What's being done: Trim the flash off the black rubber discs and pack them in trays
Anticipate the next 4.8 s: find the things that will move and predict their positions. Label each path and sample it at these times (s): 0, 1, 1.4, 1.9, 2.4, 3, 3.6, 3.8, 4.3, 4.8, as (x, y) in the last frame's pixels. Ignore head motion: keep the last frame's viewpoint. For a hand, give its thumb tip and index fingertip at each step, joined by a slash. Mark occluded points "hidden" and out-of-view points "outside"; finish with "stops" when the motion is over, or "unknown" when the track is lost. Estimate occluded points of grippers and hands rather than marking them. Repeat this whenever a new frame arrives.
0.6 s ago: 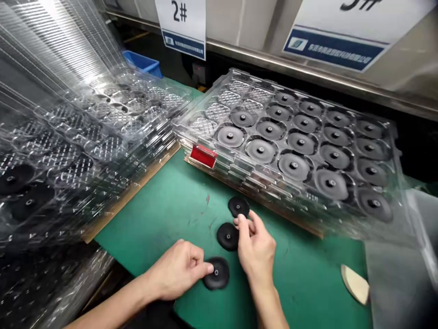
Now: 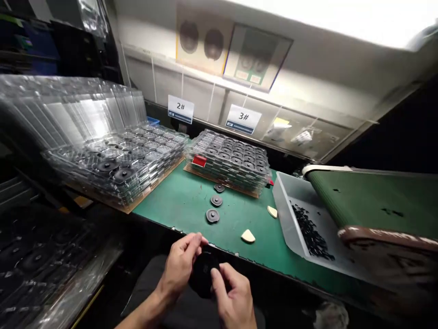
black rubber disc: (204, 274) (200, 229) (208, 231) (207, 231) (205, 235) (208, 240) (202, 229) (204, 240) (203, 238) (201, 237)
cream wedge-shaped sponge: (248, 237) (234, 223) (230, 222) (229, 222) (228, 228) (229, 224) (222, 222) (217, 217) (214, 215) (212, 215)
left hand: (204, 236)/(208, 246) (202, 233)/(200, 214) (211, 238)/(207, 216) (206, 231)/(204, 217) (200, 224)/(206, 222) (204, 224)/(211, 225) (198, 219)/(201, 216) (200, 224)/(209, 224) (196, 222)/(206, 220) (198, 221)/(208, 220)
right hand: (211, 271)/(210, 288) (233, 228)/(233, 230) (225, 239)/(220, 243) (225, 235)/(230, 248) (222, 238)/(227, 247) (224, 238)/(223, 245) (219, 231)/(218, 241) (218, 230)/(212, 231) stops

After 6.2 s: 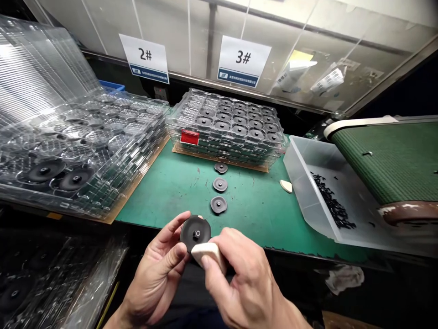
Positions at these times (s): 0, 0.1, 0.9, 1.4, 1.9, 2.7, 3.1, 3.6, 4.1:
black rubber disc: (196, 235) (198, 237) (199, 244) (202, 247) (203, 266) (192, 241) (196, 253) (194, 256) (199, 256)
cream wedge-shaped sponge: (207, 254) (216, 243) (219, 255) (221, 243) (210, 251) (212, 243) (218, 275) (212, 286) (215, 279)
left hand: (188, 240)/(186, 214) (187, 239)/(188, 216) (187, 235)/(196, 222) (191, 239)/(199, 223) (195, 245)/(206, 246) (184, 249)/(181, 220) (186, 247)/(190, 226) (208, 252)/(202, 231) (210, 259)/(200, 221)
right hand: (215, 249)/(220, 264) (218, 246)/(224, 263) (223, 259)/(229, 272) (223, 243)/(226, 255) (216, 255)/(217, 262) (216, 241)/(215, 246) (211, 245)/(214, 271) (212, 254)/(212, 287) (214, 244)/(213, 271)

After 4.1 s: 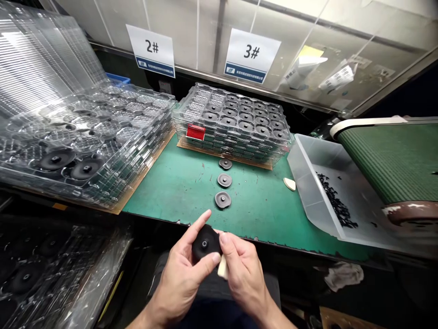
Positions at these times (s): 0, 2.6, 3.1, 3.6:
left hand: (217, 248)/(206, 213) outside outside (133, 238)/(141, 228)

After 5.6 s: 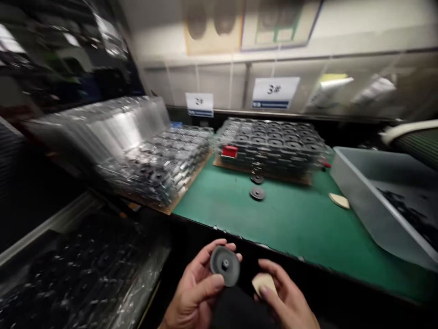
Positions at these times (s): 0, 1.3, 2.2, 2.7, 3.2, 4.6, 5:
black rubber disc: (225, 265) (222, 291) (227, 287) (224, 278) (223, 318) (226, 316) (226, 283)
cream wedge-shaped sponge: hidden (249, 298) (250, 269) (242, 261) (225, 299) (222, 291) (237, 267)
left hand: (225, 276)/(224, 242) (218, 268)/(228, 261) (222, 267)/(230, 258) (215, 262)/(224, 255) (224, 267)/(239, 289) (223, 268)/(235, 281) (218, 262)/(227, 259)

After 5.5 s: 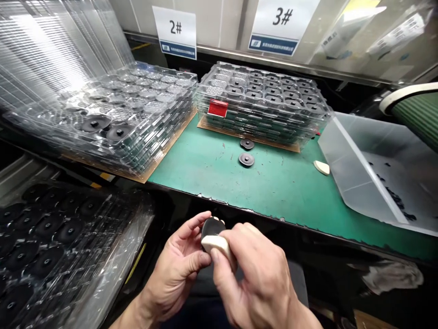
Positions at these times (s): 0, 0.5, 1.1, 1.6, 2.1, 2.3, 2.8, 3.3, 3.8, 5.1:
black rubber disc: (213, 233) (212, 240) (209, 242) (209, 245) (209, 246) (210, 253) (207, 273) (210, 240) (202, 236) (208, 262)
cream wedge-shaped sponge: (217, 247) (237, 238) (232, 240) (231, 241) (230, 245) (227, 244) (213, 259) (219, 253) (238, 225) (212, 300)
left hand: (212, 253)/(205, 213) (207, 246)/(201, 215) (203, 238)/(204, 217) (201, 231)/(208, 222) (201, 233)/(209, 223) (202, 237)/(211, 229) (206, 244)/(213, 265) (208, 251)/(203, 218) (194, 241)/(193, 213) (215, 240)/(210, 246)
right hand: (225, 253)/(224, 263) (235, 250)/(234, 263) (232, 249)/(236, 263) (231, 255)/(238, 268) (232, 253)/(236, 264) (231, 247)/(237, 260) (218, 268)/(223, 268) (222, 248)/(229, 263) (239, 228)/(236, 231) (215, 278)/(229, 295)

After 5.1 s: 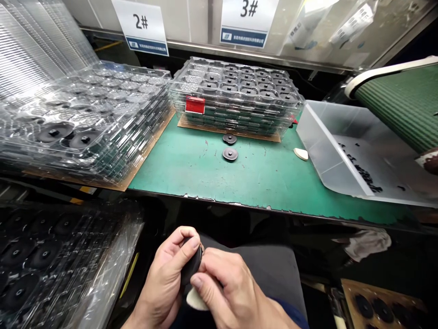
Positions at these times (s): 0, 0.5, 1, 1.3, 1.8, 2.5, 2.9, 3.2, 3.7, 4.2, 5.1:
black rubber disc: (192, 261) (190, 268) (187, 264) (187, 263) (185, 256) (186, 259) (184, 262) (186, 258) (197, 256) (199, 256) (205, 266)
cream wedge-shaped sponge: (196, 299) (206, 292) (213, 264) (208, 270) (197, 279) (197, 278) (201, 283) (202, 285) hidden hidden (233, 283)
left hand: (199, 238)/(195, 244) (198, 236)/(194, 255) (197, 234)/(198, 248) (196, 234)/(197, 247) (188, 230)/(187, 243) (188, 232)/(187, 245) (190, 230)/(193, 241) (185, 231)/(187, 246) (187, 244)/(189, 241) (192, 252)/(198, 241) (196, 271)/(200, 266)
right hand: (199, 276)/(214, 290) (195, 268)/(205, 287) (210, 242)/(208, 256) (206, 255)/(200, 253) (202, 269)/(193, 241) (203, 276)/(192, 253) (206, 282)/(200, 248) (203, 268)/(196, 270) (213, 267)/(206, 270) (215, 266)/(208, 266) (216, 273)/(213, 274)

